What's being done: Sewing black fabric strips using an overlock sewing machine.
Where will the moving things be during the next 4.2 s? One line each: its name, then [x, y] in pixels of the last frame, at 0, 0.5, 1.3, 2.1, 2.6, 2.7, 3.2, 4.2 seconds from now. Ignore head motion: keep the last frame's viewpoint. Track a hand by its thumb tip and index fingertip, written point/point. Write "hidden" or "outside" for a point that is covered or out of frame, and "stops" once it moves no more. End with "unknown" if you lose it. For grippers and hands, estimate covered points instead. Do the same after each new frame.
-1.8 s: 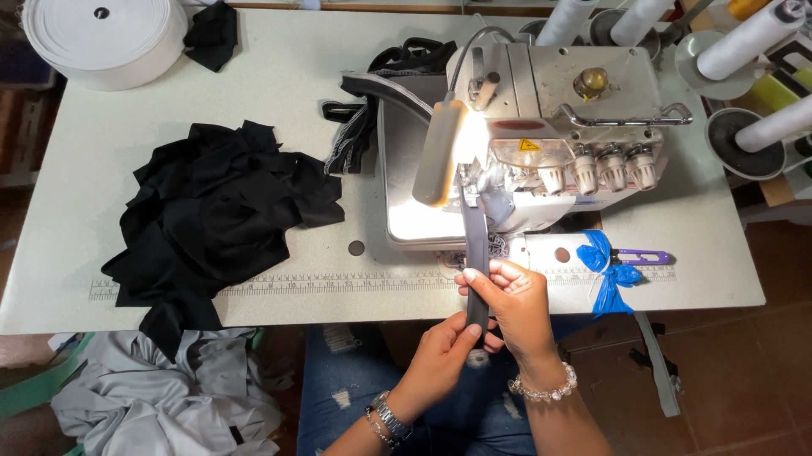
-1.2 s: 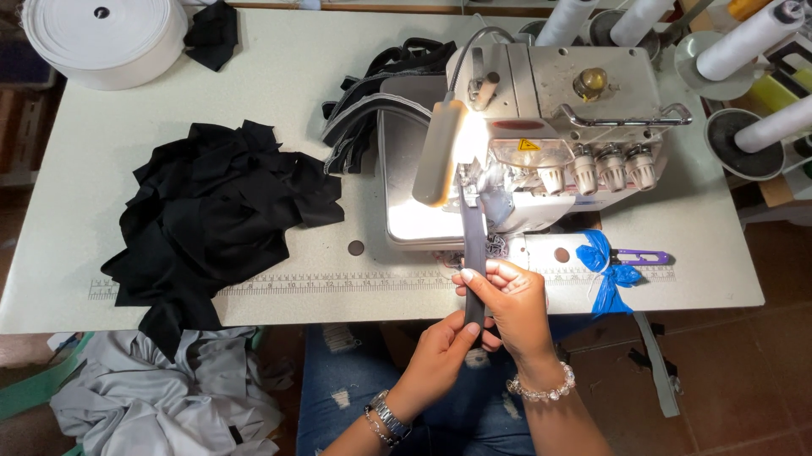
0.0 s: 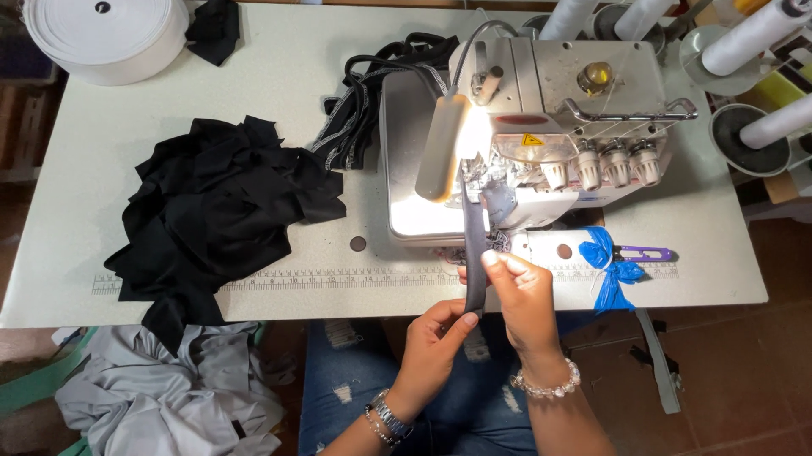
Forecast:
left hand: [473, 316]/[479, 314] [480, 325]/[488, 330] [479, 321]/[477, 323] [477, 326]/[495, 324] [475, 327]/[491, 323] [477, 324]/[493, 323] [482, 325]/[490, 344] [476, 314]/[472, 315]
right hand: [486, 255]/[466, 267] [465, 284]/[461, 289] [474, 269]/[465, 273] [473, 273]/[468, 273] [523, 256]/[484, 268] [523, 264]/[484, 270] [466, 288]/[461, 291] [469, 272]/[462, 271]

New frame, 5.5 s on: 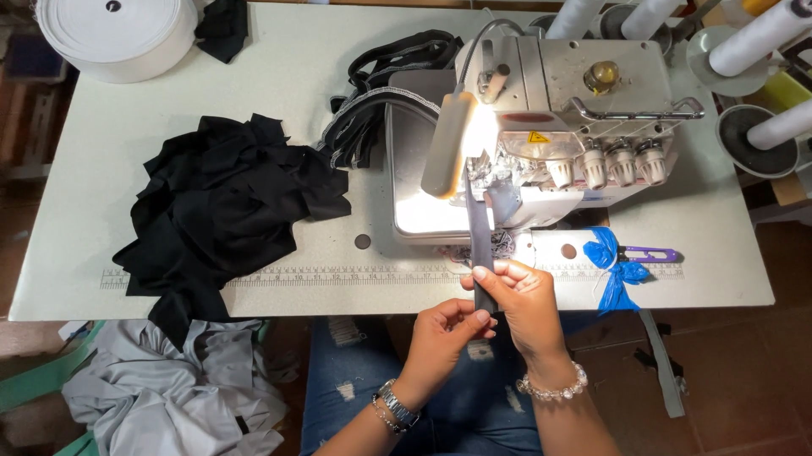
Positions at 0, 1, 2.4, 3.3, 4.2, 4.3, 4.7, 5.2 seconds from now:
black fabric strip: [480, 228] [487, 200] hidden hidden hidden hidden hidden hidden
black fabric strip: hidden hidden [425, 340] [470, 379] [432, 366] [430, 365] [431, 346] [440, 326]
left hand: [486, 316]/[488, 315] [489, 289]/[488, 249] [367, 303]/[368, 288] [318, 374]/[297, 349] [407, 330]/[421, 315] [405, 326]/[415, 311] [432, 343]/[434, 330] [426, 312]/[432, 299]
right hand: [477, 270]/[471, 274] [494, 258]/[493, 245] unknown

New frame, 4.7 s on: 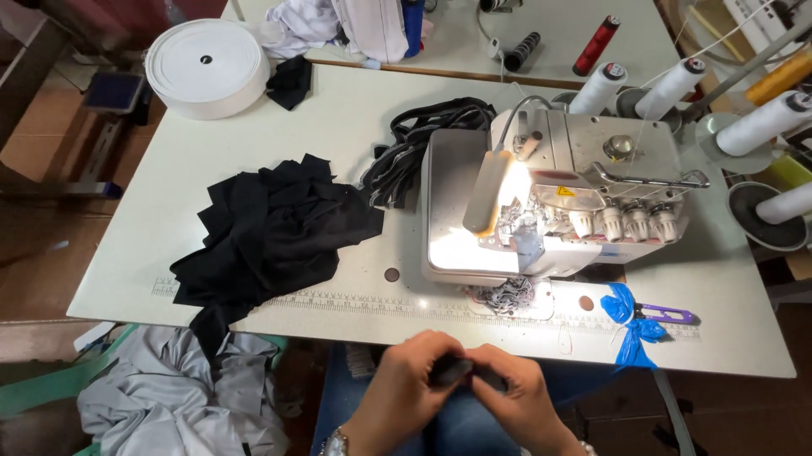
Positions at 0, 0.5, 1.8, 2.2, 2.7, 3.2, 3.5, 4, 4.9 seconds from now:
black fabric strip: [457, 372] [467, 353] [491, 303] [498, 295] [512, 285] [508, 280] [500, 297] [503, 295] [505, 281]
left hand: [460, 367]/[462, 354] [457, 335]/[463, 325] [497, 262]/[496, 261] [502, 253]/[503, 226] [516, 266]/[509, 252] [491, 301]/[489, 291] [502, 355]/[512, 351] [505, 359]/[510, 377] [503, 356]/[518, 358]
right hand: [464, 381]/[460, 351] [478, 346]/[475, 332] [483, 320]/[486, 333] [490, 311]/[485, 317] [503, 303]/[499, 307] [501, 295]/[501, 295] [517, 289]/[504, 298] [489, 334]/[492, 341] [499, 306]/[492, 304]

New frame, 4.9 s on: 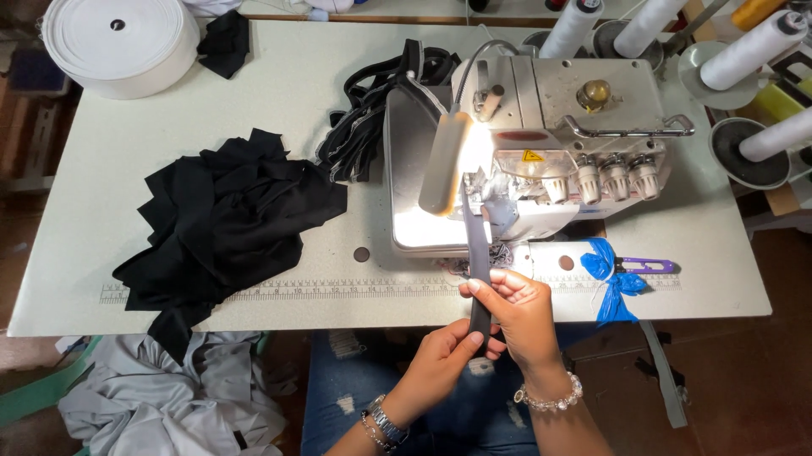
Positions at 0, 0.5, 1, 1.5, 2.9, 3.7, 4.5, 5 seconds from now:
left hand: [481, 333]/[497, 332] [481, 330]/[486, 324] [475, 322]/[490, 322] [486, 335]/[501, 341] [484, 342]/[502, 341] [481, 339]/[498, 336] [485, 344]/[499, 349] [481, 342]/[497, 341]
right hand: [472, 282]/[465, 280] [471, 279]/[465, 282] [509, 268]/[476, 277] [474, 289]/[469, 290] [475, 287]/[470, 284] [472, 287]/[467, 283] [468, 295]/[464, 299] [472, 288]/[465, 290]

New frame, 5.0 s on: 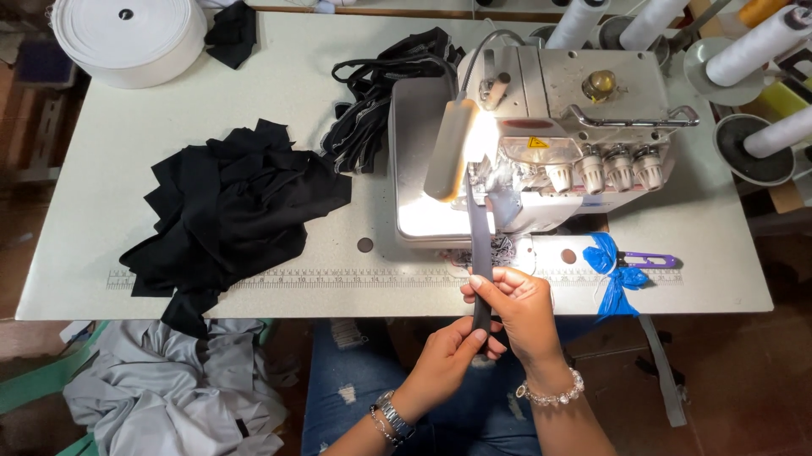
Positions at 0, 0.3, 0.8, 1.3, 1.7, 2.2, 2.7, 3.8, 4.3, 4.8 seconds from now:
right hand: [474, 278]/[467, 280] [474, 275]/[468, 277] [475, 274]/[469, 273] [501, 259]/[477, 266] [476, 276]/[473, 282] [490, 263]/[473, 272] [476, 277]/[471, 288] [475, 282]/[470, 285] [477, 275]/[472, 277] [511, 268]/[479, 273]

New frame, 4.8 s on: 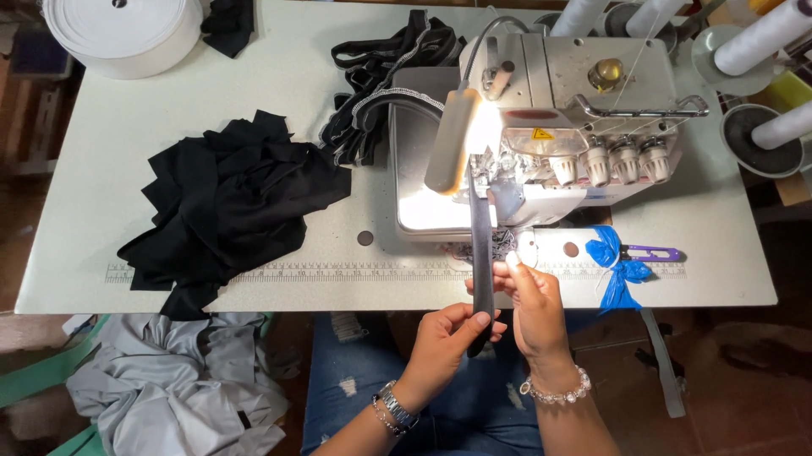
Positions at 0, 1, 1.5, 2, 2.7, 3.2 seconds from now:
black fabric strip: [482, 231] [484, 230] [484, 226] [481, 226] [488, 200] hidden
left hand: [487, 317]/[499, 316] [497, 330]/[498, 341] [487, 321]/[494, 323] [492, 305]/[497, 307] [498, 285]/[496, 238] [217, 232]/[200, 223]
right hand: [513, 264]/[480, 269] [495, 262]/[477, 278] [477, 275]/[476, 284] [506, 258]/[488, 272] [493, 249]/[493, 241] [504, 272]/[499, 265]

